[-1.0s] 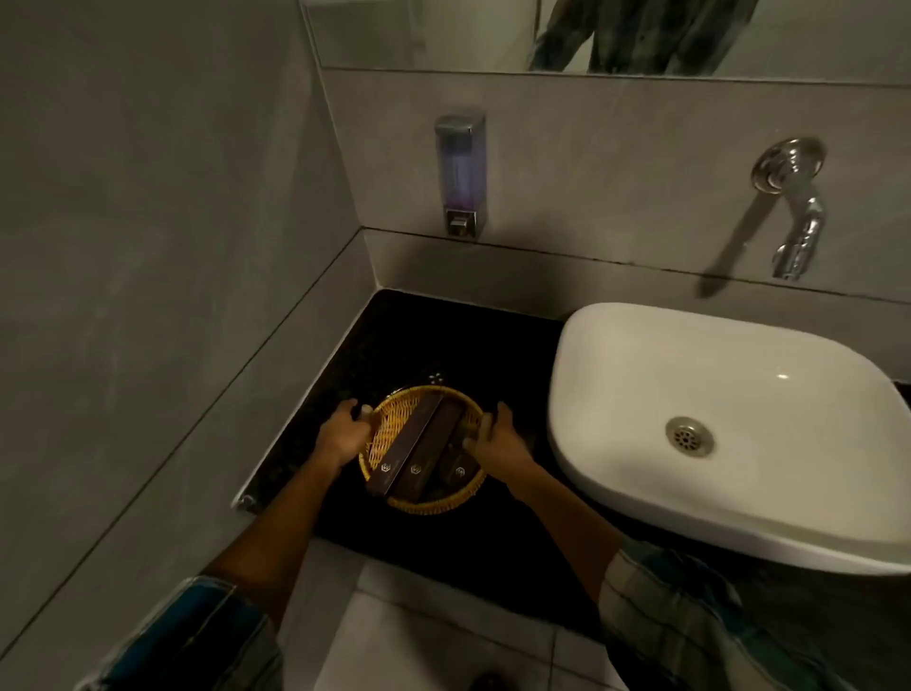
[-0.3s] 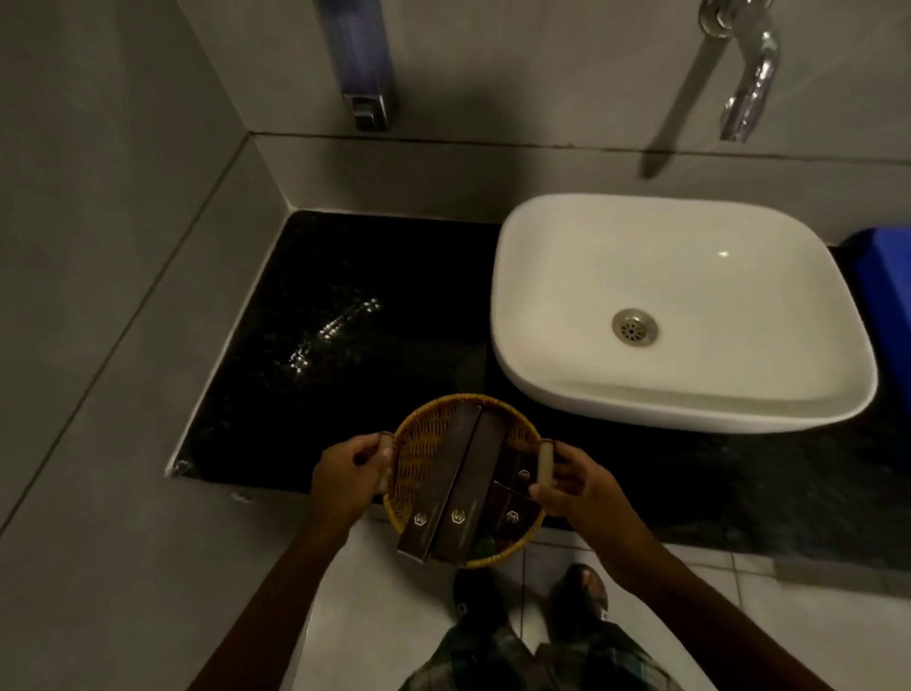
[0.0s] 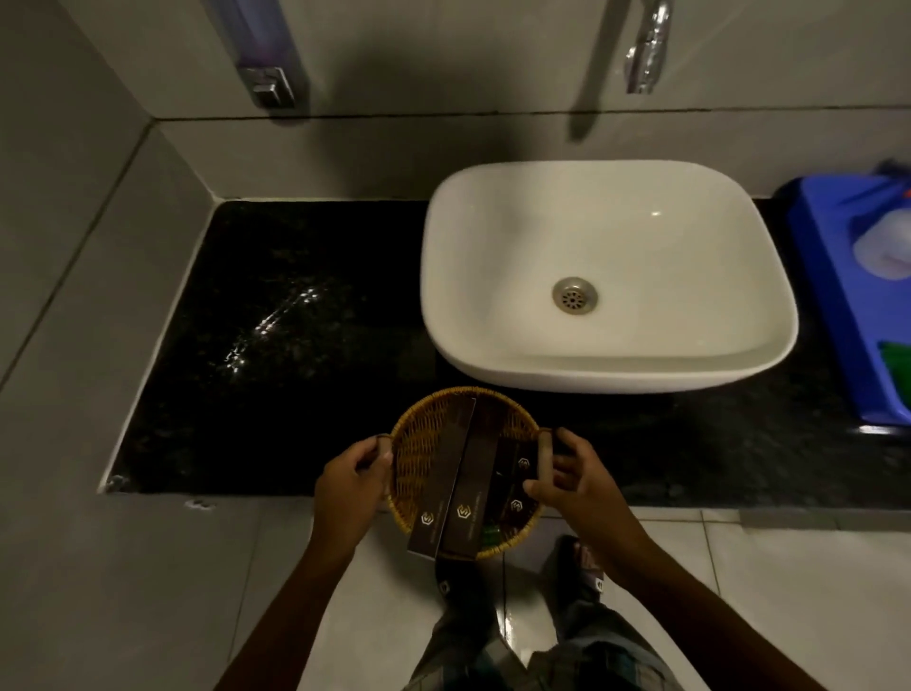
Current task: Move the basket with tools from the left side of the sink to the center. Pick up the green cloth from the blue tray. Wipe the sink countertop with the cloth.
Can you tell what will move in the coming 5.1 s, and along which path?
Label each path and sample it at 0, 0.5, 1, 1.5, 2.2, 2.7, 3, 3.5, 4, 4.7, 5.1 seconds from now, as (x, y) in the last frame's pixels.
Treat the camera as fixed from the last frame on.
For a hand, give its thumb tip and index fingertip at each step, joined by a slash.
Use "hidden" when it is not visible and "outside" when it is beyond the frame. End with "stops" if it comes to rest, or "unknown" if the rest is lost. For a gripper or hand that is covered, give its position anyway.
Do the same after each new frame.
round wicker basket with brown boxes: (464, 473) (456, 454) stops
folded green cloth: (898, 370) (898, 370) (891, 375) outside (351, 359) (344, 355) (388, 295) (277, 325) (370, 310) (328, 375) (377, 280)
left hand: (386, 452)/(385, 433) (653, 372)/(655, 344) outside outside (303, 367)/(289, 348) (212, 411)/(178, 391) (223, 411)/(181, 393) (226, 413)/(183, 395) (224, 413)/(179, 394) (189, 418)/(162, 405) (195, 412)/(166, 403)
right hand: (528, 491)/(555, 430) (775, 414)/(786, 378) outside outside (346, 359)/(341, 308) (287, 373)/(301, 330) (338, 299)/(360, 270) (229, 345)/(224, 315) (331, 329)/(335, 297) (297, 396)/(291, 364) (334, 286)/(341, 262)

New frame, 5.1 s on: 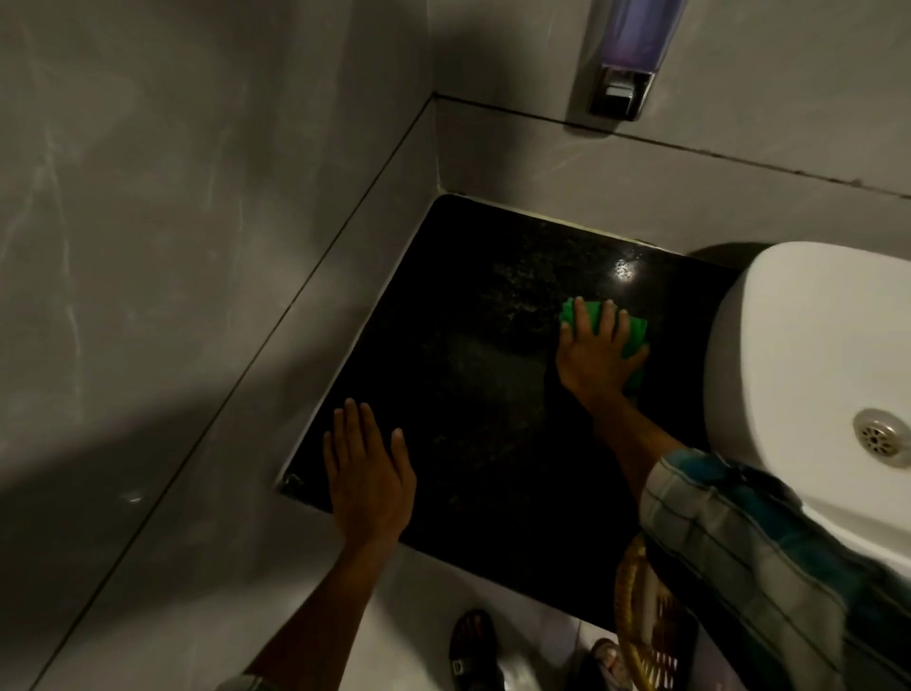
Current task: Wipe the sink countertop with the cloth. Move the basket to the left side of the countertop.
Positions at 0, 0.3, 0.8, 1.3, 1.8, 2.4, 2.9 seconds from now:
round wicker basket with brown boxes: (662, 627) (662, 627) (662, 627) (756, 665) (504, 481) (491, 472) (491, 472)
folded green cloth: (605, 332) (525, 327) (538, 344) (538, 344) (538, 344) (530, 333) (584, 312)
left hand: (396, 433)/(360, 407) (399, 434)/(363, 406) (424, 446)/(389, 410) (633, 582)/(612, 533) (426, 450)/(408, 427) (518, 337)/(486, 327) (586, 298)/(577, 297)
right hand: (561, 327)/(572, 300) (485, 334)/(493, 303) (729, 504)/(717, 473) (857, 672)/(863, 624) (588, 477)/(602, 438) (565, 356)/(564, 340) (603, 324)/(614, 323)

